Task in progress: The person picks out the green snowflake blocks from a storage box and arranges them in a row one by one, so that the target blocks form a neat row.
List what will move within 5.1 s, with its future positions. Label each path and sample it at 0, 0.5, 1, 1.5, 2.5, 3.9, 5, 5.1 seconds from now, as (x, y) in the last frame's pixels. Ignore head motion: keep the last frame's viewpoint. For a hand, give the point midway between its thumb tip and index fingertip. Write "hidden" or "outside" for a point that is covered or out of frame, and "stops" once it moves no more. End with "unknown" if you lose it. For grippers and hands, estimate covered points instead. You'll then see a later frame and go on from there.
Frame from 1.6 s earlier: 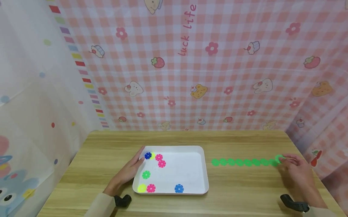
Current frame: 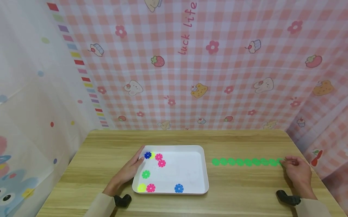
right hand: (279, 158) (279, 157) (258, 148) (226, 144) (166, 159) (147, 171) stops

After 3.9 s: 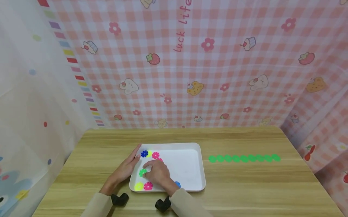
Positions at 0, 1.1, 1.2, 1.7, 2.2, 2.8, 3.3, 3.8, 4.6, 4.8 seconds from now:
green snowflake block: (143, 173) (145, 174) (145, 174) (147, 173) (158, 164) (183, 154) (214, 149) (248, 149) (282, 154) (286, 155)
right hand: (144, 170) (146, 172) (146, 171) (148, 169) (157, 161) (183, 150) (212, 145) (245, 145) (277, 151) (282, 153)

